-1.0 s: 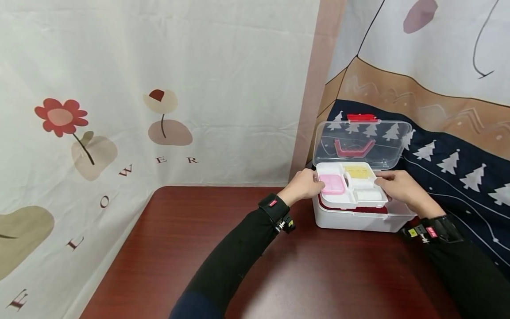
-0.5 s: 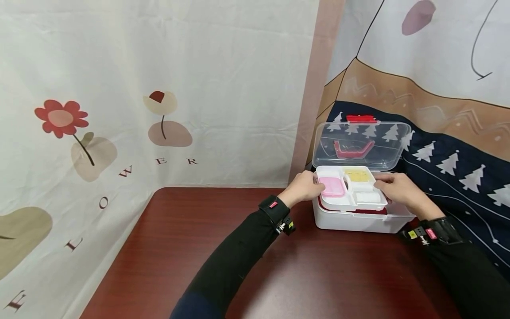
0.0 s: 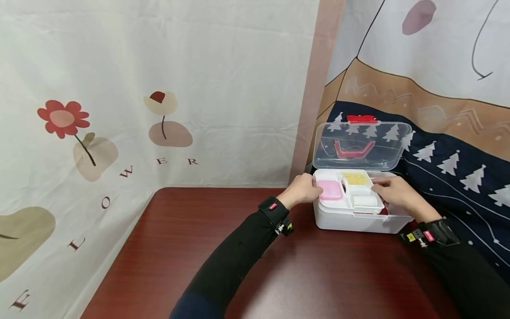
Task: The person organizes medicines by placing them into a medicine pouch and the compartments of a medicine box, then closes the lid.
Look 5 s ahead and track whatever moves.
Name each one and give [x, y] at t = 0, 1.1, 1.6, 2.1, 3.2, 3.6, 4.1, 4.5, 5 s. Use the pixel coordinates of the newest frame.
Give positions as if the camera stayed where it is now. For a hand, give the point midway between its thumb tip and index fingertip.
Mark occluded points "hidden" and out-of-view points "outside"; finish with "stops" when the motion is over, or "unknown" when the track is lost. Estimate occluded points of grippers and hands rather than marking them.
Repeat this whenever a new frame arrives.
white compartment tray: [347, 191] [346, 193] [346, 194] [343, 196] [325, 222] [304, 223] [268, 211] [265, 204] [269, 204]
white medicine box with clear lid and red handle: [363, 206] [363, 206] [363, 206] [362, 209] [345, 235] [323, 235] [286, 222] [283, 216] [286, 215]
left hand: [319, 191] [320, 190] [322, 192] [320, 195] [297, 210] [276, 214] [243, 207] [242, 200] [237, 190]
right hand: [374, 185] [376, 187] [408, 168] [402, 173] [391, 199] [367, 196] [327, 183] [324, 179] [329, 183]

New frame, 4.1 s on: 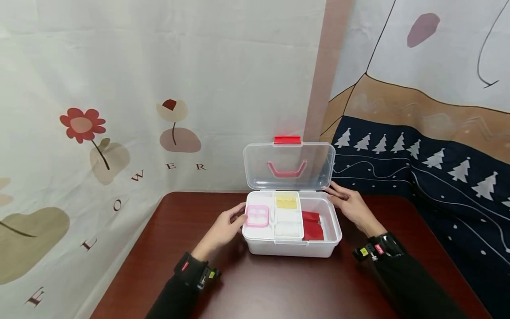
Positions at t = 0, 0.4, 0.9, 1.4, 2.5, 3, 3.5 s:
white medicine box with clear lid and red handle: [291, 226] [288, 219] [291, 219] stops
left hand: [248, 210] [248, 203] [243, 193] [252, 199] [289, 226] stops
right hand: [331, 187] [329, 183] [333, 187] [332, 186] [297, 223] stops

